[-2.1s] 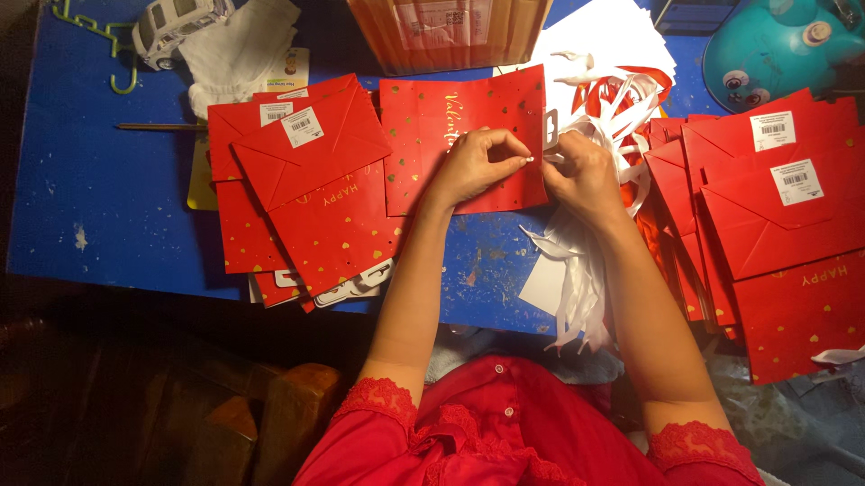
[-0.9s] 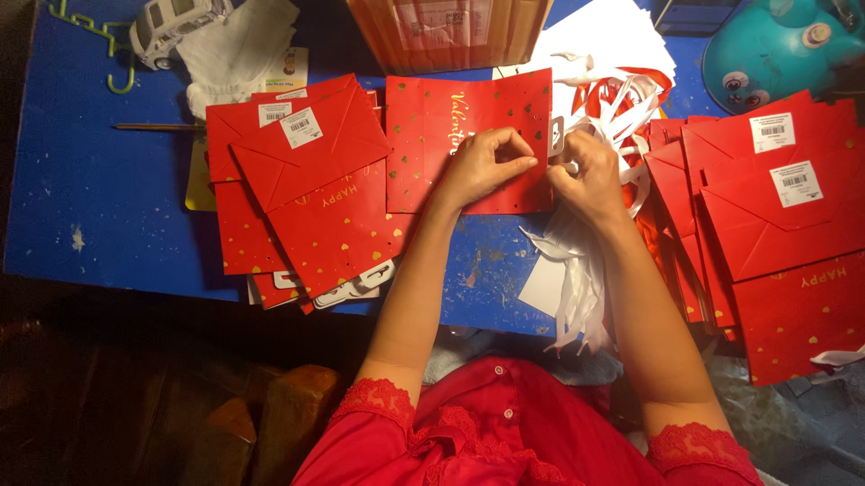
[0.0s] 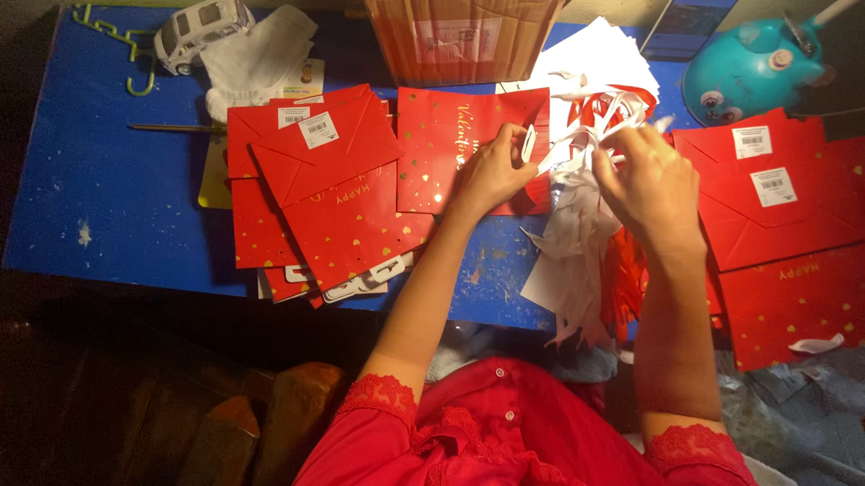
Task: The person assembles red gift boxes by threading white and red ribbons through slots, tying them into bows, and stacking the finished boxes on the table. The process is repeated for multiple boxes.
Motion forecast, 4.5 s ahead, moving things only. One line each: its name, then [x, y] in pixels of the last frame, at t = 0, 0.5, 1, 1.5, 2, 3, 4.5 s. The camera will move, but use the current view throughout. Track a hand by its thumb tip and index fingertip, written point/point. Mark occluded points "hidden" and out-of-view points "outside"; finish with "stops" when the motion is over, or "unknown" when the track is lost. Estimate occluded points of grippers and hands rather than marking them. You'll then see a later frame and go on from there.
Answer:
red Valentine gift bag: [470, 151] [506, 120] [467, 145] [505, 136] [535, 132] [356, 170] [356, 170]
white ribbon handle: hidden hidden [468, 219] [478, 226] [541, 239] [461, 171] [761, 332]
left hand: [534, 165]/[521, 134] [491, 145]/[486, 120] [430, 191]/[404, 143] [477, 183]/[470, 154] [525, 192]/[514, 163] [438, 271]/[415, 243] [688, 359]/[733, 299]
right hand: [600, 154]/[607, 150] [548, 176]/[549, 146] [524, 173]/[515, 147] [517, 170]/[573, 103] [530, 253]/[527, 226] [473, 184]/[461, 162] [750, 331]/[797, 327]

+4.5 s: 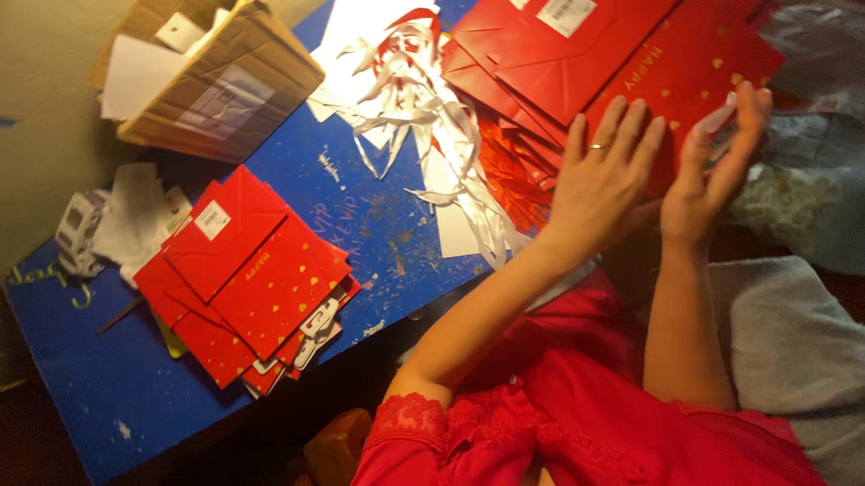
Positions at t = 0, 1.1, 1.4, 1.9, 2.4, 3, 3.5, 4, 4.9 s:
red Valentine gift bag: [642, 61] [363, 186] [369, 210] [352, 213] [352, 213] [352, 213] [363, 206] [378, 196] [380, 234]
white ribbon handle: [434, 179] [434, 179] [434, 179] [434, 179] [434, 179] [434, 179] [434, 179] [417, 176] [416, 227]
left hand: [661, 197]/[656, 117] [487, 242]/[468, 222] [465, 253]/[444, 219] [509, 261]/[483, 204] [466, 233]/[439, 184] [512, 256]/[487, 201] [492, 210]/[453, 173] [455, 154]/[444, 161] [456, 216]/[448, 221]
right hand: [698, 132]/[742, 94] [464, 236]/[450, 202] [488, 290]/[476, 272] [522, 279]/[522, 261] [545, 269]/[534, 265] [554, 302]/[552, 305] [557, 218]/[537, 219] [505, 192]/[487, 191] [546, 419]/[531, 433]

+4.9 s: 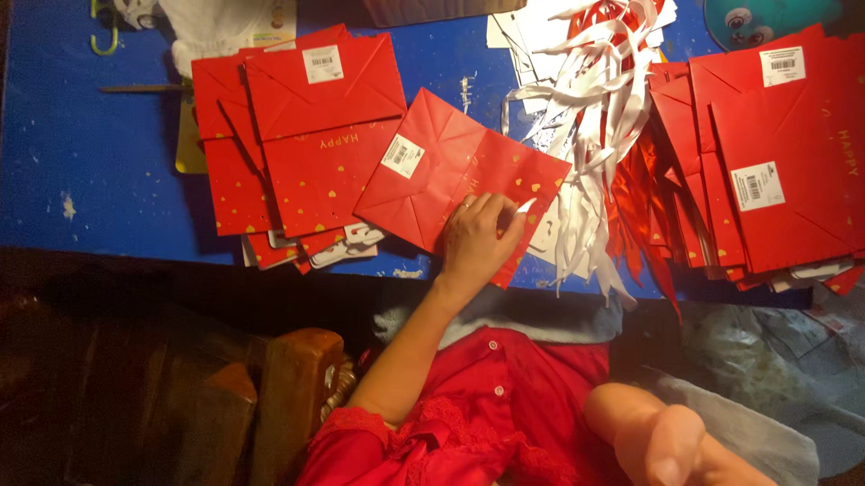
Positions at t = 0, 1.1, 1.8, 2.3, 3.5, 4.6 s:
red Valentine gift bag: [462, 186] [466, 193] [468, 192] [468, 193] [478, 199] [469, 195]
white ribbon handle: [524, 207] [537, 203] [533, 203] [523, 205] [491, 209] [517, 234]
left hand: [521, 214]/[510, 214] [536, 210]/[525, 216] [527, 208]/[527, 218] [515, 218]/[513, 225] [479, 205]/[486, 216] [536, 204]/[524, 211]
right hand: [618, 471]/outside [550, 208]/[554, 182] [541, 213]/[540, 190] [562, 213]/[571, 181] [527, 199]/[522, 195] [548, 209]/[547, 197]

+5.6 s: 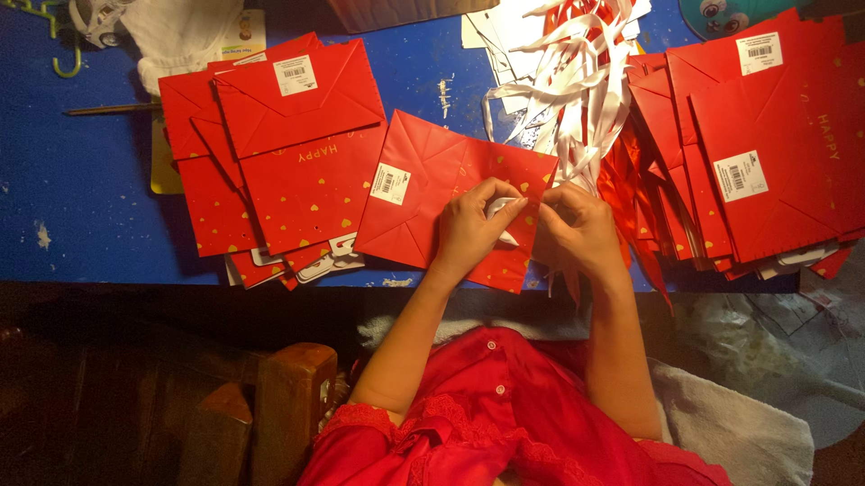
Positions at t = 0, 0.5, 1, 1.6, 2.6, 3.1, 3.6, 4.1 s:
white ribbon handle: [501, 208] [501, 214] [502, 208] [498, 202] [501, 206] [498, 201] [502, 198] [508, 186]
left hand: [524, 200]/[516, 197] [511, 196]/[511, 198] [529, 200]/[527, 193] [518, 192]/[515, 187] [525, 208]/[522, 188] [511, 190]/[511, 190] [514, 192]/[514, 190] [528, 198]/[522, 179]

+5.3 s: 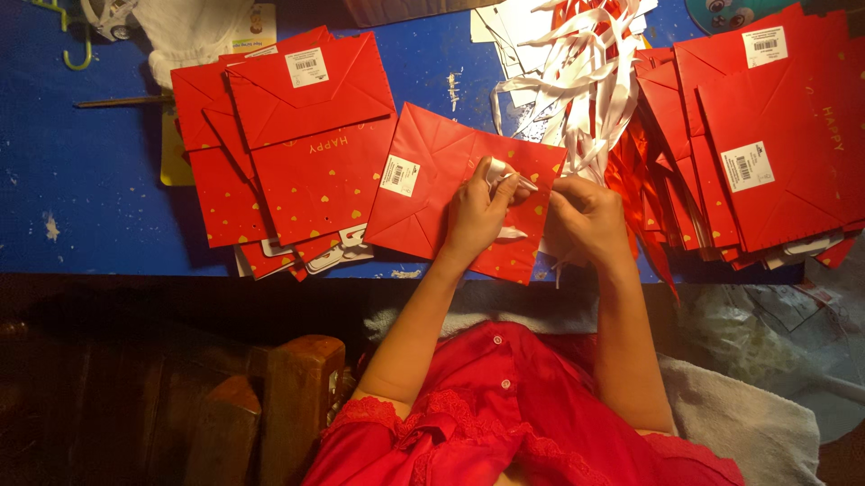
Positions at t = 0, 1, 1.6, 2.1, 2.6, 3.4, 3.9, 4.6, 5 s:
white ribbon handle: [500, 173] [494, 175] [495, 178] [462, 166] stops
left hand: [517, 174]/[514, 175] [511, 177]/[511, 178] [509, 181]/[511, 179] [488, 160]/[486, 150] [517, 241]/[508, 232] [523, 214]/[512, 201] [521, 211]/[511, 208] [527, 216]/[504, 213] [525, 216]/[511, 208]
right hand: [551, 197]/[547, 187] [551, 194]/[552, 188] [548, 187]/[550, 182] [548, 186]/[551, 176] [544, 192]/[543, 180] [541, 217]/[536, 207] [547, 202]/[548, 201] [541, 210]/[531, 203] [555, 196]/[549, 191]

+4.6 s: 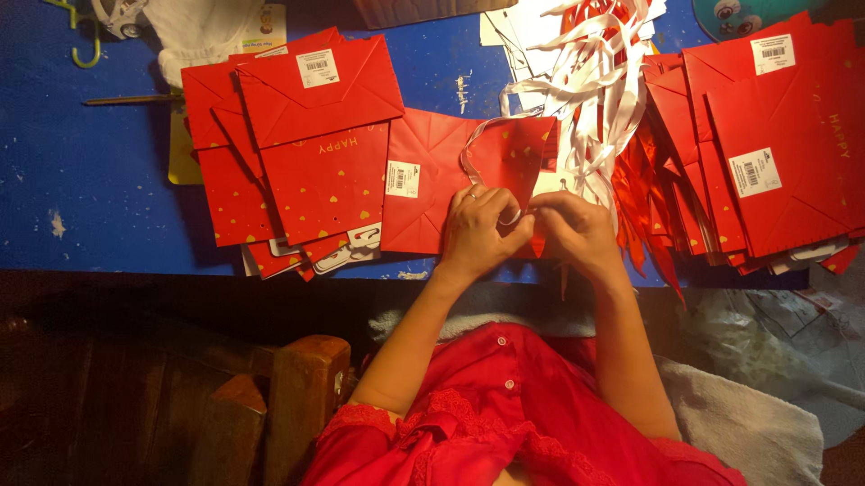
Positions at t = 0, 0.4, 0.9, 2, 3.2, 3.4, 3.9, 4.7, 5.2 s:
white ribbon handle: [470, 167] [469, 167] [467, 167] [486, 164] [544, 207] [546, 203] [546, 215] [558, 216] [565, 211]
right hand: [545, 213]/[535, 205] [560, 199]/[553, 194] [538, 214]/[538, 209] [532, 219]/[536, 196] [542, 212]/[540, 205] [557, 203]/[556, 193] [537, 222]/[537, 207] [535, 217]/[536, 207] [542, 212]/[547, 193]

